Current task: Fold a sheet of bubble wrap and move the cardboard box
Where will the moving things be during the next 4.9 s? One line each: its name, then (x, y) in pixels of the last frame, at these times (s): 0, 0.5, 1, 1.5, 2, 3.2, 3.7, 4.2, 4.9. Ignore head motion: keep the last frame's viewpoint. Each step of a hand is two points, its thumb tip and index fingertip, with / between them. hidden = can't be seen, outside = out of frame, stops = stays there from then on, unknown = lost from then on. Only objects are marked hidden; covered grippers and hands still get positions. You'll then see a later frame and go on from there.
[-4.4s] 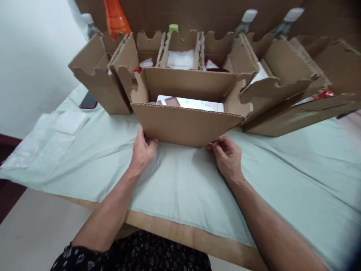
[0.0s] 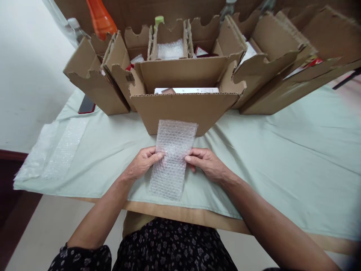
folded bubble wrap sheet: (172, 159) (174, 161) (174, 161) (178, 159) (172, 170) (182, 196) (176, 181) (178, 169) (179, 169)
left hand: (165, 154)/(167, 155) (163, 155)/(160, 159) (164, 158)/(157, 163) (152, 146)/(148, 156) (171, 171)/(161, 169) (153, 157)/(152, 146) (159, 160)/(159, 159) (150, 154)/(149, 158) (168, 164)/(174, 155)
right hand: (183, 157)/(185, 164) (184, 154)/(190, 162) (186, 149)/(190, 156) (190, 151)/(194, 157) (175, 177)/(166, 174) (197, 168)/(194, 173) (195, 153)/(186, 153) (202, 147)/(201, 139) (186, 158)/(182, 146)

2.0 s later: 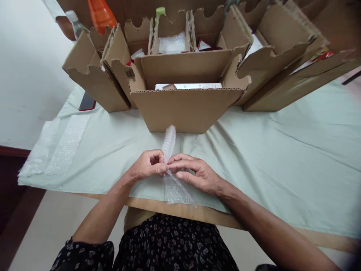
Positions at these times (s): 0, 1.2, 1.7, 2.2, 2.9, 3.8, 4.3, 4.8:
folded bubble wrap sheet: (173, 167) (183, 193) (177, 178) (179, 166) (180, 165) (182, 164) (181, 162) (182, 153)
left hand: (172, 168)/(162, 166) (154, 154)/(153, 143) (160, 157)/(160, 156) (151, 151)/(150, 155) (169, 161)/(175, 152) (173, 177)/(180, 165) (147, 167)/(164, 155) (154, 152)/(156, 145)
right hand: (176, 174)/(167, 171) (198, 165)/(196, 170) (196, 150)/(188, 150) (204, 144)/(202, 136) (188, 155)/(184, 143) (223, 190)/(208, 180) (215, 177)/(207, 175) (214, 150)/(212, 151)

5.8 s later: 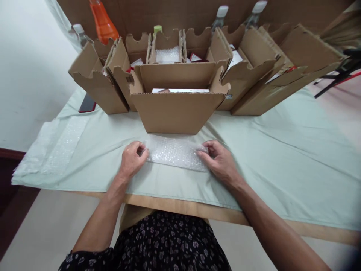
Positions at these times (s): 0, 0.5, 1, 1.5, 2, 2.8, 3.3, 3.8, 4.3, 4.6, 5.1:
folded bubble wrap sheet: (175, 153) (167, 166) (171, 158) (174, 154) (175, 155) (177, 151) (179, 152) (179, 153) (175, 150) stops
left hand: (145, 150)/(144, 151) (142, 147)/(139, 134) (141, 147)/(142, 136) (142, 150)/(143, 139) (144, 147)/(142, 138) (143, 148)/(146, 139) (147, 145)/(149, 143) (147, 144)/(148, 147) (146, 147)/(146, 142) (145, 147)/(148, 147) (144, 149)/(147, 149)
right hand: (198, 151)/(198, 147) (189, 183)/(181, 181) (193, 165)/(190, 166) (201, 155)/(197, 150) (198, 159)/(191, 156) (203, 156)/(198, 155) unknown

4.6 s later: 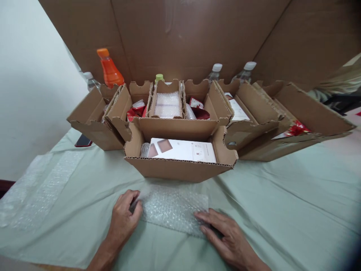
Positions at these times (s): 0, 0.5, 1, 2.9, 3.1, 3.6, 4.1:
cardboard box holding a long white carton: (179, 151) (179, 151) (179, 151) (179, 151) (178, 153) (282, 221) outside
folded bubble wrap sheet: (172, 209) (172, 206) (170, 206) (77, 186) stops
left hand: (137, 199)/(140, 199) (135, 203)/(138, 203) (134, 203)/(139, 202) (106, 203)/(77, 184) (147, 176)/(136, 154) outside/(203, 233) outside/(323, 243)
right hand: (204, 223)/(194, 215) (206, 218)/(195, 215) (207, 222)/(198, 218) (213, 194)/(217, 172) (199, 176)/(204, 160) unknown

